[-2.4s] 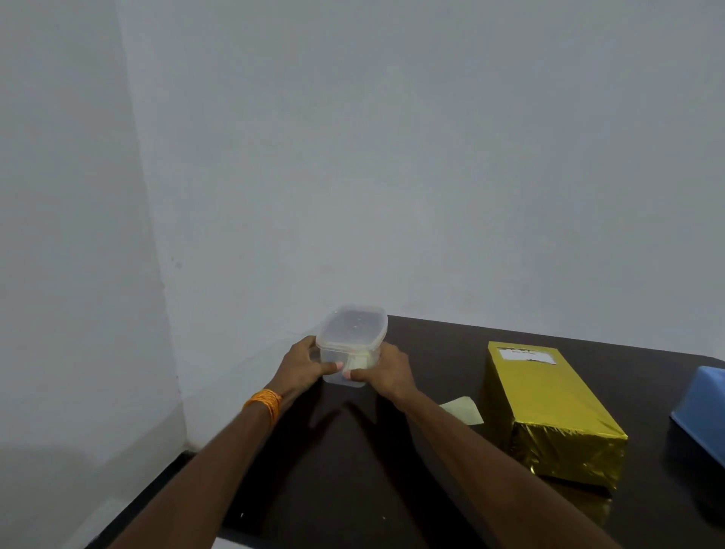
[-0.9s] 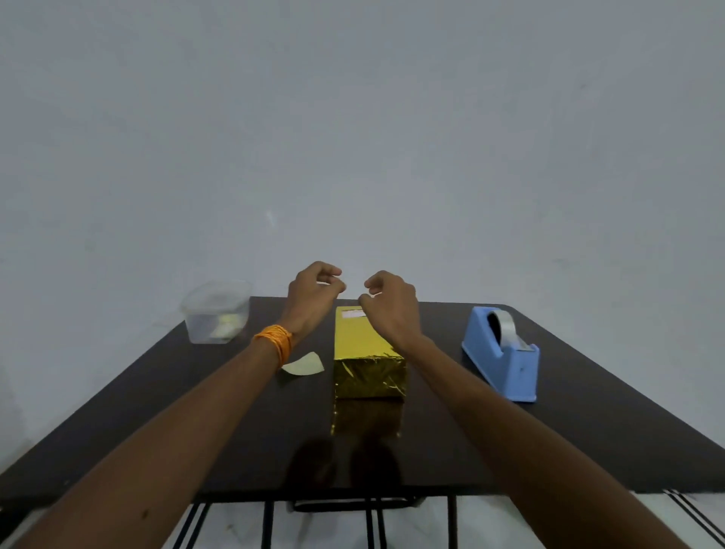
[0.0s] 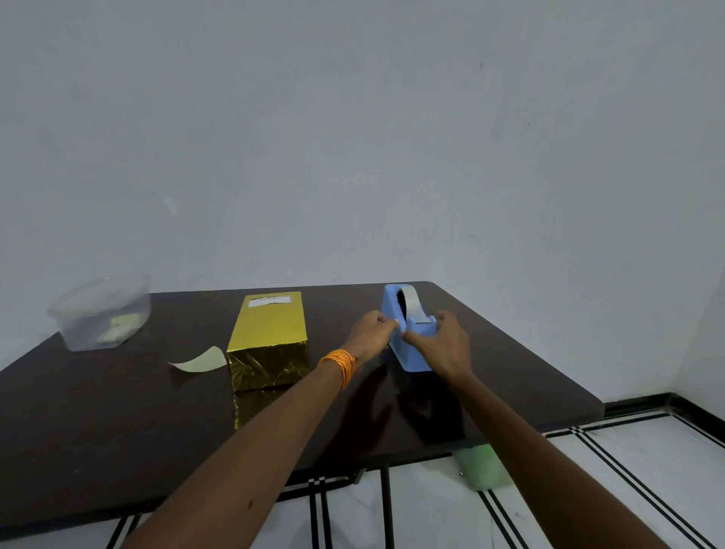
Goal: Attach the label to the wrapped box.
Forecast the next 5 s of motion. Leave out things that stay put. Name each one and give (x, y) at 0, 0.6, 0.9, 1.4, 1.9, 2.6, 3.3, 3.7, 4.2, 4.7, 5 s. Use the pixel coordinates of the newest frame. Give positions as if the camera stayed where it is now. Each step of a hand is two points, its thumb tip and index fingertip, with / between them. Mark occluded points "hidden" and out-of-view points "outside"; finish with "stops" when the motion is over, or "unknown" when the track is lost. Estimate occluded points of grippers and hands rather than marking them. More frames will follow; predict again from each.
blue tape dispenser: (410, 325) (438, 321) (467, 321) (479, 322) (485, 326) stops
gold wrapped box: (268, 337) (268, 337) (268, 337) (268, 337) (268, 337) (269, 334) (274, 304) (272, 292) (273, 293) (275, 286) (274, 285)
left hand: (397, 320)/(390, 332) (439, 322)/(436, 336) (473, 324)/(465, 340) (487, 326)/(479, 341) (405, 286)/(403, 282) (249, 316)/(243, 316) (262, 292)/(257, 292) (263, 293)/(254, 291) (262, 294)/(252, 292) (264, 285)/(256, 285) (263, 284)/(253, 283)
right hand: (403, 330)/(431, 321) (440, 321)/(462, 316) (476, 322)/(495, 315) (491, 323)/(509, 317) (436, 295)/(446, 286) (283, 312)/(294, 307) (280, 293)/(283, 286) (276, 288)/(289, 292) (281, 287)/(297, 293) (279, 279)/(295, 285) (280, 280)/(296, 285)

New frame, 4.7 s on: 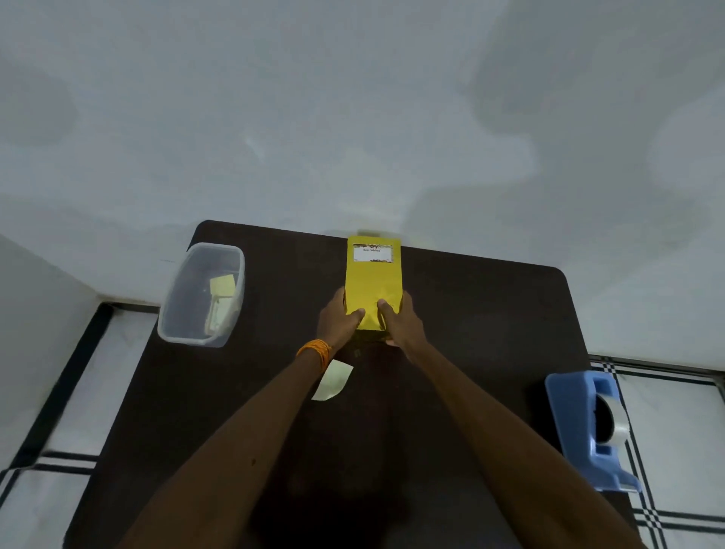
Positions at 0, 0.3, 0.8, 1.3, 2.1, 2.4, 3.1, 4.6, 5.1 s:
pale yellow label backing paper: (333, 380) (333, 380) (333, 380) (323, 379) (324, 380) (327, 393) (432, 368) (698, 347) outside
left hand: (363, 309)/(353, 289) (362, 310)/(350, 287) (314, 326)/(303, 315) (311, 368)/(306, 345) (315, 382)/(313, 357) (316, 383)/(321, 369) (424, 358)/(425, 347) (630, 333)/(634, 326) outside
right hand: (381, 299)/(396, 289) (381, 298)/(397, 288) (396, 320)/(420, 312) (338, 363)/(338, 344) (338, 388)/(333, 377) (341, 385)/(331, 379) (419, 353)/(426, 350) (630, 334)/(627, 328) (710, 362)/(714, 358)

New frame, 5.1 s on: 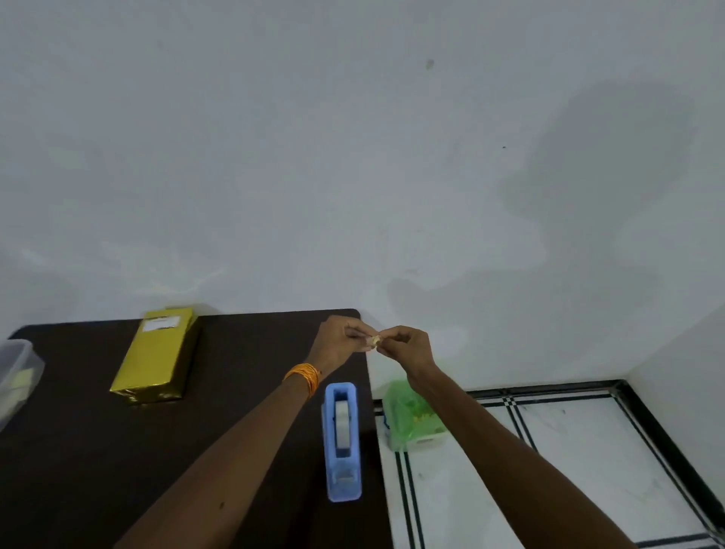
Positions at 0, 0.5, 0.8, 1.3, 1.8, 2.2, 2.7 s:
pale yellow label backing paper: (373, 341) (467, 346) (487, 337) (483, 309) (466, 331) (446, 378) (435, 399)
left hand: (374, 345)/(376, 336) (469, 348)/(464, 341) (488, 332)/(481, 329) (481, 313)/(481, 312) (466, 330)/(465, 329) (439, 386)/(435, 374) (426, 404)/(414, 388)
right hand: (377, 346)/(378, 343) (473, 349)/(465, 344) (493, 335)/(486, 330) (490, 315)/(485, 308) (468, 332)/(467, 331) (445, 381)/(446, 378) (439, 403)/(435, 400)

